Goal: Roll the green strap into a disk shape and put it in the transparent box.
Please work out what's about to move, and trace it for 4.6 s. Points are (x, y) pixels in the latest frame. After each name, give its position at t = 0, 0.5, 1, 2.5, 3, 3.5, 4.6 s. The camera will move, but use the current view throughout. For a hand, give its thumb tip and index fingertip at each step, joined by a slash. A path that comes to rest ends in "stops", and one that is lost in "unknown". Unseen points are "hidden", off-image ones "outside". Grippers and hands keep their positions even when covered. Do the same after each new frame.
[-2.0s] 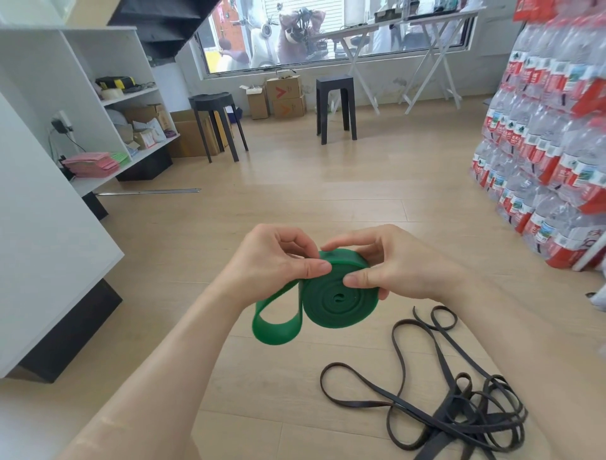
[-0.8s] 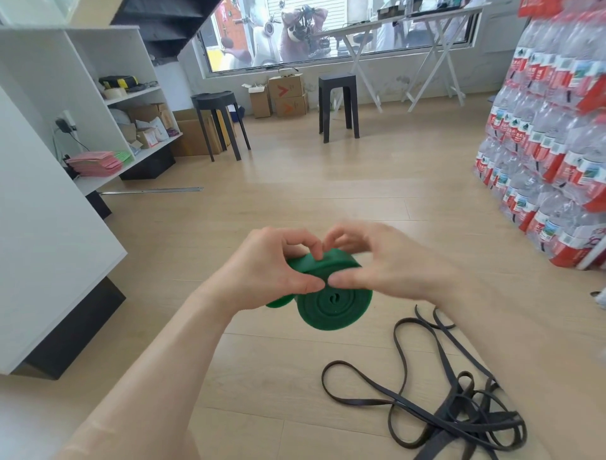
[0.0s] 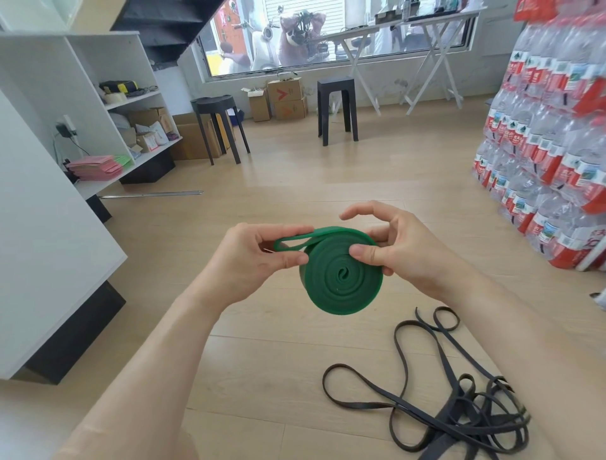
green strap: (341, 271) (347, 248) (356, 244) outside outside outside outside
transparent box with small sticker: hidden hidden outside outside outside (601, 403) outside
left hand: (308, 256)/(314, 227) (315, 224)/(320, 211) (345, 267)/(339, 205) outside (576, 402)/(593, 395) (570, 374)/(533, 341) (592, 383)/outside
right hand: (349, 249)/(341, 221) (360, 228)/(351, 203) (369, 226)/(367, 205) outside outside outside outside

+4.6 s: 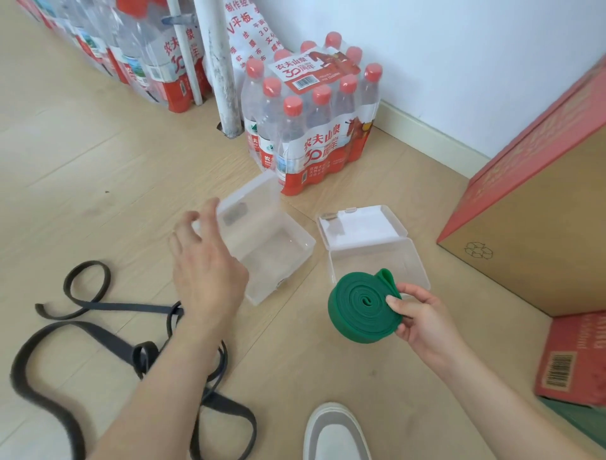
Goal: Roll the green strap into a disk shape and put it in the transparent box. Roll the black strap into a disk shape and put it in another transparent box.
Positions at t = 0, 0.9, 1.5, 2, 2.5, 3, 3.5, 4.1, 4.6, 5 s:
green strap: (365, 305) (393, 317) (374, 323) (368, 332) (360, 327) hidden hidden hidden hidden hidden
transparent box with white paper-lined lid: (371, 248) (371, 248) (371, 248) (371, 248) (365, 298) (370, 326) (366, 318) (383, 260) (386, 254) (386, 254)
transparent box with small sticker: (260, 237) (250, 250) stops
long black strap with loose ends: (104, 327) (104, 327) (104, 327) (104, 327) (104, 327) (104, 327) (104, 327) (104, 327) (78, 452) hidden
left hand: (218, 262)/(213, 203) (395, 346)/(367, 279) (383, 346)/(363, 289) (373, 352)/(360, 301) (334, 280)/(320, 270) (345, 336)/(347, 325) (337, 328)/(335, 312) (272, 343)/(290, 315) (152, 446)/(161, 448) unknown
right hand: (383, 301)/(387, 287) (412, 313)/(421, 301) (387, 318)/(398, 306) (390, 313)/(387, 317) (399, 304)/(390, 305) (414, 289)/(404, 287) (374, 353)/(383, 307) (381, 295)/(379, 260) (206, 432)/(153, 394) outside

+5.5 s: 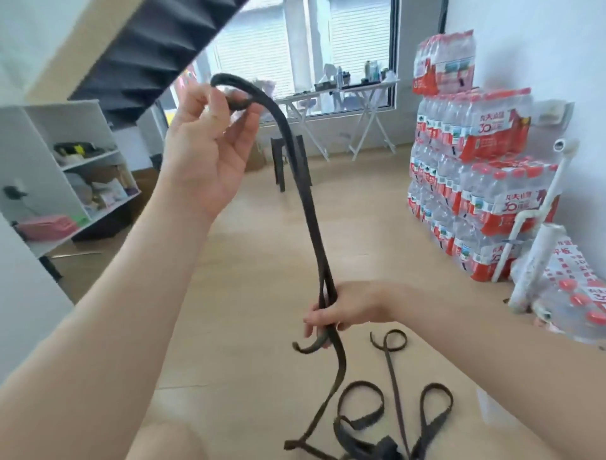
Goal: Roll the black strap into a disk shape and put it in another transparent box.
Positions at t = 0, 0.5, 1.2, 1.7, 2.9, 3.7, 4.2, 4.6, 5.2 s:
long black strap with loose ends: (317, 247) (340, 275) (302, 311) (294, 302) (342, 422) (284, 323) (254, 319) (272, 309) (237, 307)
left hand: (227, 94)/(227, 96) (307, 259)/(305, 255) (237, 249)/(243, 253) (250, 242)/(258, 236) (330, 419)/(339, 410) (258, 307)/(261, 302) (208, 293)/(209, 290) (258, 320)/(256, 316) (204, 267)/(202, 270)
right hand: (304, 320)/(306, 331) (272, 225)/(286, 238) (285, 220)/(280, 222) (281, 279)/(272, 247) (351, 431)/(341, 408) (302, 357)/(296, 337) (299, 302)/(293, 312) (237, 229)/(237, 241) (226, 282)/(226, 283)

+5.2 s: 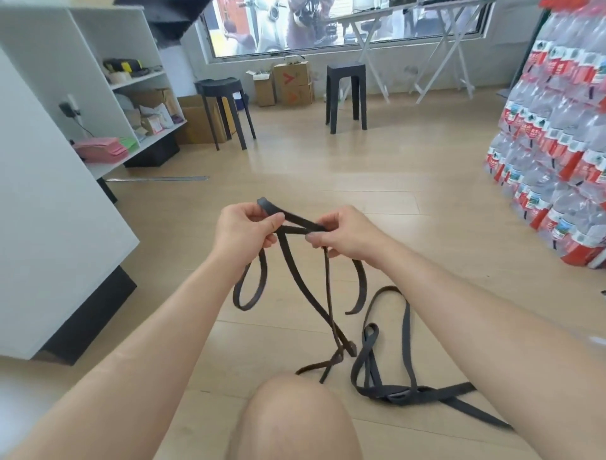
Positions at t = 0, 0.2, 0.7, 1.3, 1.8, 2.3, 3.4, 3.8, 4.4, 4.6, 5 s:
long black strap with loose ends: (298, 261) (286, 246) (326, 293) (469, 290) (407, 307) (384, 296) (407, 291) (418, 303) (414, 293) (409, 288) (407, 282)
left hand: (282, 216)/(280, 219) (264, 226)/(265, 223) (310, 211)/(319, 204) (453, 210)/(445, 205) (397, 254)/(394, 253) (376, 251)/(376, 246) (396, 256)/(394, 237) (402, 281)/(414, 263) (389, 261)/(395, 256) (396, 269)/(402, 253) (386, 263)/(397, 249)
right hand: (306, 237)/(305, 238) (279, 213)/(290, 202) (319, 228)/(313, 225) (443, 227)/(428, 241) (396, 267)/(396, 268) (384, 247)/(374, 253) (403, 247)/(396, 234) (398, 279)/(380, 250) (390, 262)/(377, 276) (395, 261)/(383, 271) (393, 256)/(383, 270)

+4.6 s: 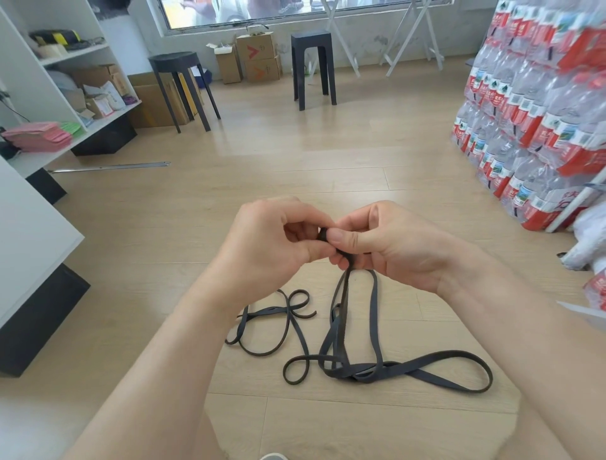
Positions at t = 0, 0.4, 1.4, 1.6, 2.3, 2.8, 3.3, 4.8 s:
long black strap with loose ends: (346, 270) (341, 264) (345, 263) (348, 264) (337, 265) (345, 267) (337, 259) (334, 254)
left hand: (332, 249)/(337, 231) (320, 243)/(328, 227) (322, 247)/(333, 230) (326, 248)/(334, 239) (328, 259)/(340, 246) (326, 254)/(334, 246) (331, 252)/(336, 235) (315, 246)/(322, 239)
right hand: (327, 241)/(320, 253) (323, 235)/(313, 252) (325, 228)/(317, 259) (321, 239)/(317, 265) (323, 241)/(310, 263) (320, 249)/(318, 265) (324, 234)/(312, 257) (328, 222)/(321, 266)

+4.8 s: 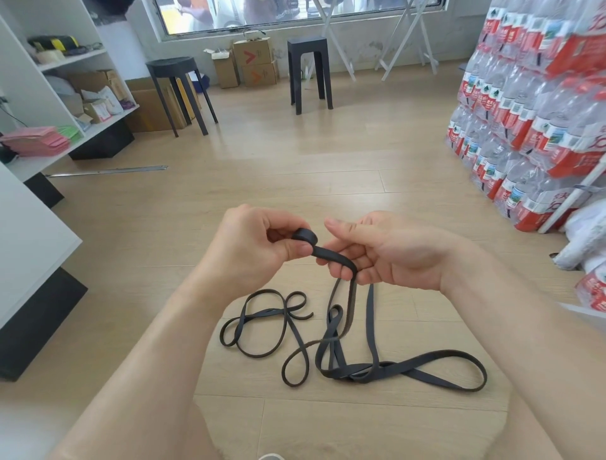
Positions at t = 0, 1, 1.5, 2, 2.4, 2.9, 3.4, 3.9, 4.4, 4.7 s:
long black strap with loose ends: (327, 254) (330, 254) (337, 243) (328, 251) (325, 256) (328, 238) (327, 252) (330, 233) (325, 245) (326, 239)
left hand: (309, 246)/(315, 240) (318, 246)/(318, 248) (340, 251)/(339, 233) (318, 246)/(327, 239) (325, 264)/(331, 252) (335, 236)/(336, 226) (319, 253)/(326, 243) (334, 240)/(336, 227) (322, 247)/(332, 239) (325, 246)/(331, 231)
right hand: (321, 223)/(315, 266) (321, 221)/(313, 264) (331, 231)/(315, 256) (323, 224)/(324, 269) (311, 244)/(323, 271) (326, 233)/(321, 258) (315, 236)/(327, 271) (327, 225)/(323, 250) (324, 229)/(326, 262) (326, 233)/(325, 257)

